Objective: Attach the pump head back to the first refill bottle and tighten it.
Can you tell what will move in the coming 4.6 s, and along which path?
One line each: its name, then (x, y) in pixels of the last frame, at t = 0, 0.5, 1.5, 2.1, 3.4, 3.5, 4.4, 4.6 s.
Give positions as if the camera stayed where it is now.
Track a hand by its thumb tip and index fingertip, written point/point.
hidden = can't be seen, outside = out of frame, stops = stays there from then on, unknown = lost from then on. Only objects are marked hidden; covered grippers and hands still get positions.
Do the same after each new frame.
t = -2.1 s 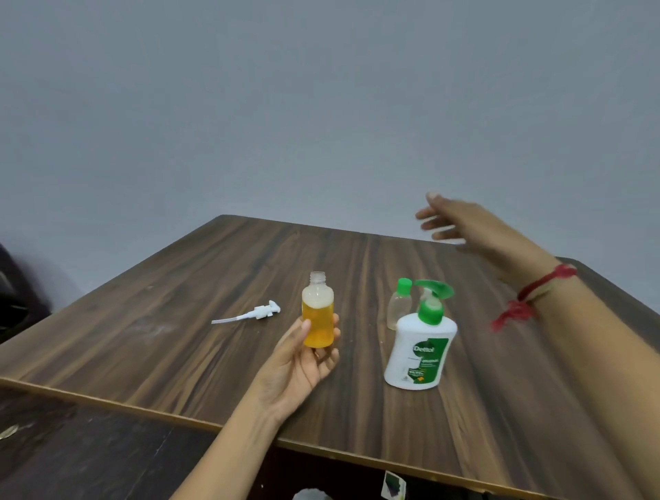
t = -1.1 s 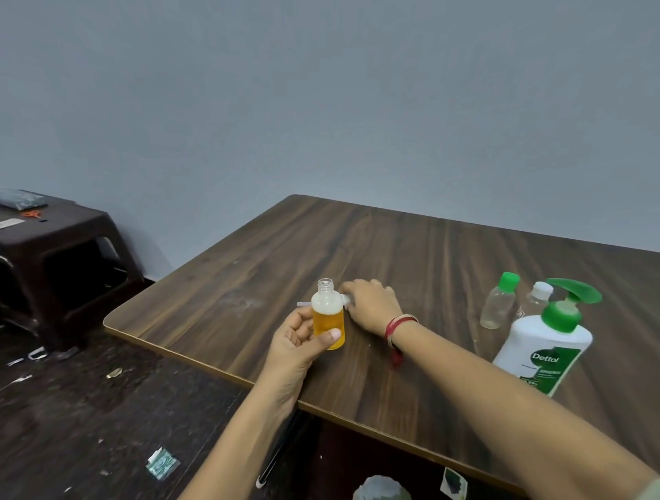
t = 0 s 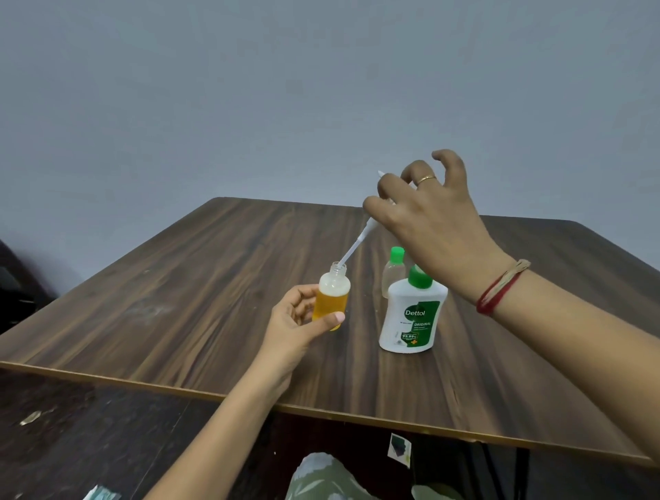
small round refill bottle of amber soap: (332, 297) (333, 295) (328, 298) (321, 297) (320, 316) (317, 312) (311, 301) (316, 303)
white pump head with tube: (373, 220) (333, 234) (334, 248) (324, 249) (318, 254) (314, 253) (314, 244) (320, 244)
left hand: (349, 321)/(329, 292) (345, 311)/(330, 286) (347, 317)/(326, 290) (332, 318)/(320, 292) (318, 325)/(330, 300) (318, 322)/(329, 297) (316, 315)/(314, 289) (321, 316)/(317, 290)
right hand: (425, 202)/(397, 209) (364, 242)/(342, 249) (309, 271)/(353, 210) (317, 274)/(322, 240) (329, 275)/(302, 256) (326, 277)/(304, 254) (316, 264)/(310, 247) (307, 270)/(309, 253)

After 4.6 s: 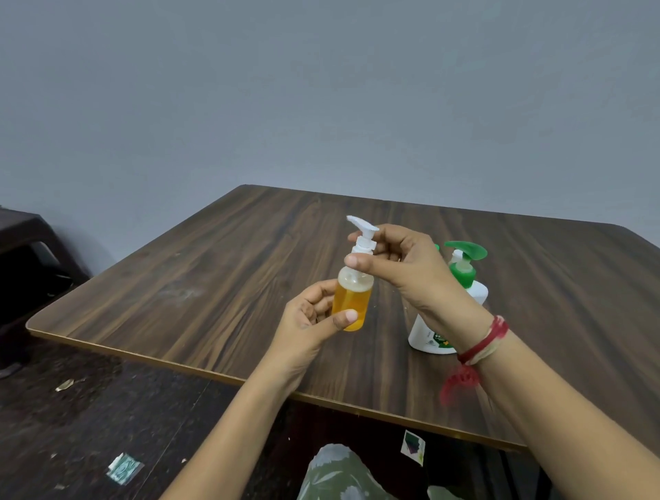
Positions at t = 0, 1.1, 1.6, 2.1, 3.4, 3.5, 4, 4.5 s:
small round refill bottle of amber soap: (353, 297) (355, 298) (356, 298) (354, 291) (349, 305) (347, 301) (337, 292) (311, 273)
white pump head with tube: (365, 236) (360, 244) (360, 244) (361, 240) (346, 253) (346, 249) (344, 250) (309, 242)
left hand: (360, 311)/(353, 283) (363, 315)/(355, 288) (359, 316)/(354, 287) (361, 309)/(351, 281) (360, 315)/(365, 295) (359, 310)/(362, 292) (352, 304)/(341, 287) (321, 278)/(309, 268)
right hand: (346, 262)/(348, 245) (352, 268)/(369, 213) (359, 262)/(365, 204) (357, 256)/(401, 193) (349, 275)/(327, 265) (345, 267)/(328, 269) (338, 262)/(331, 257) (348, 292)/(360, 265)

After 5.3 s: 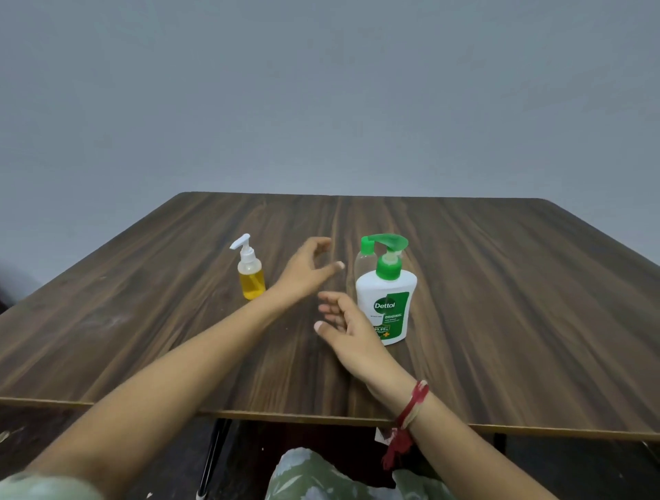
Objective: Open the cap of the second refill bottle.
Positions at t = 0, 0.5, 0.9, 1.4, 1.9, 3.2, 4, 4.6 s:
clear oval refill bottle: (364, 266) (362, 265) (275, 308) (267, 326) (274, 344) (257, 347) (217, 337) (307, 307)
small green bottle cap: (367, 244) (365, 244) (272, 273) (269, 294) (281, 305) (275, 308) (260, 310) (259, 311)
left hand: (341, 265)/(330, 241) (366, 265)/(362, 258) (289, 306)/(280, 308) (284, 326)/(276, 307) (288, 338)/(296, 312) (271, 344)/(283, 323) (232, 333)/(243, 318) (317, 299)/(306, 290)
right hand: (314, 324)/(314, 295) (325, 337)/(326, 305) (309, 304)/(307, 290) (252, 288)/(302, 302) (270, 311)/(306, 311) (287, 311)/(258, 315) (259, 321)/(260, 295) (365, 161)/(358, 157)

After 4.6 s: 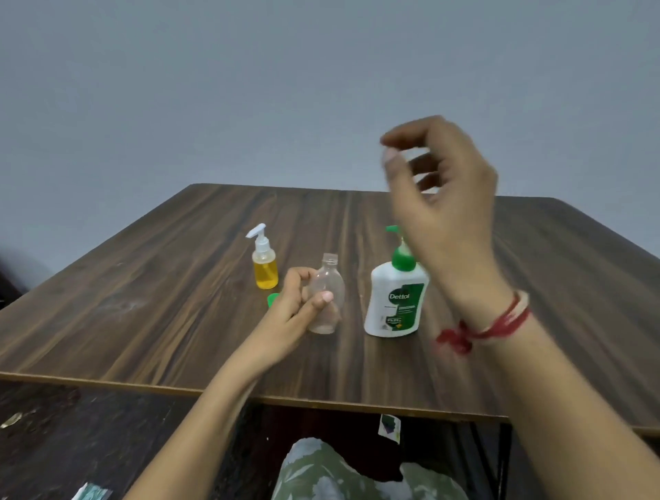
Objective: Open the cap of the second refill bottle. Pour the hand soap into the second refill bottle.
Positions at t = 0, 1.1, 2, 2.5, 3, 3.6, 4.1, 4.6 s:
clear oval refill bottle: (326, 296) (361, 249) (361, 247) (358, 251) stops
left hand: (334, 289)/(322, 280) (354, 233)/(356, 247) (349, 226)/(352, 238) (331, 227)/(364, 251) (320, 224)/(364, 266) (332, 224)/(356, 261) (333, 227)/(350, 262) (336, 233)/(347, 266)
right hand: (393, 151)/(385, 146) (370, 228)/(356, 236) (378, 234)/(360, 248) (378, 238)/(362, 254) (381, 245)/(367, 262) (378, 244)/(362, 257) (379, 246)/(373, 262) (386, 255)/(368, 262)

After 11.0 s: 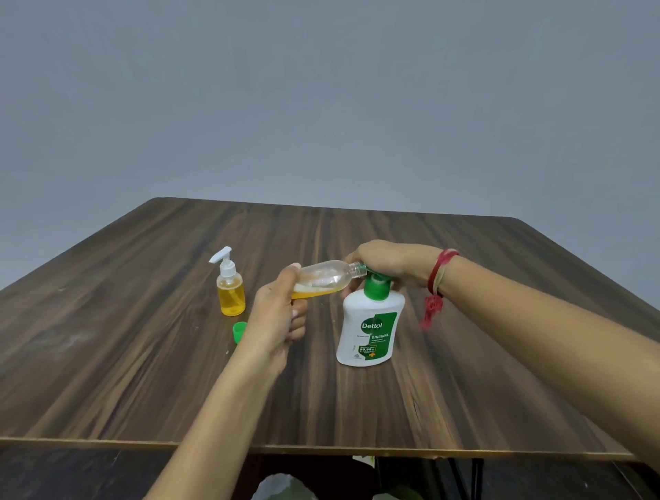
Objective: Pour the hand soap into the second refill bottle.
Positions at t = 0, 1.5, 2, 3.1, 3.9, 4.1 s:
left hand: (299, 264)/(303, 288) (298, 268)/(310, 287) (299, 268)/(309, 289) (302, 273)/(309, 296) (305, 264)/(320, 289) (311, 269)/(319, 293)

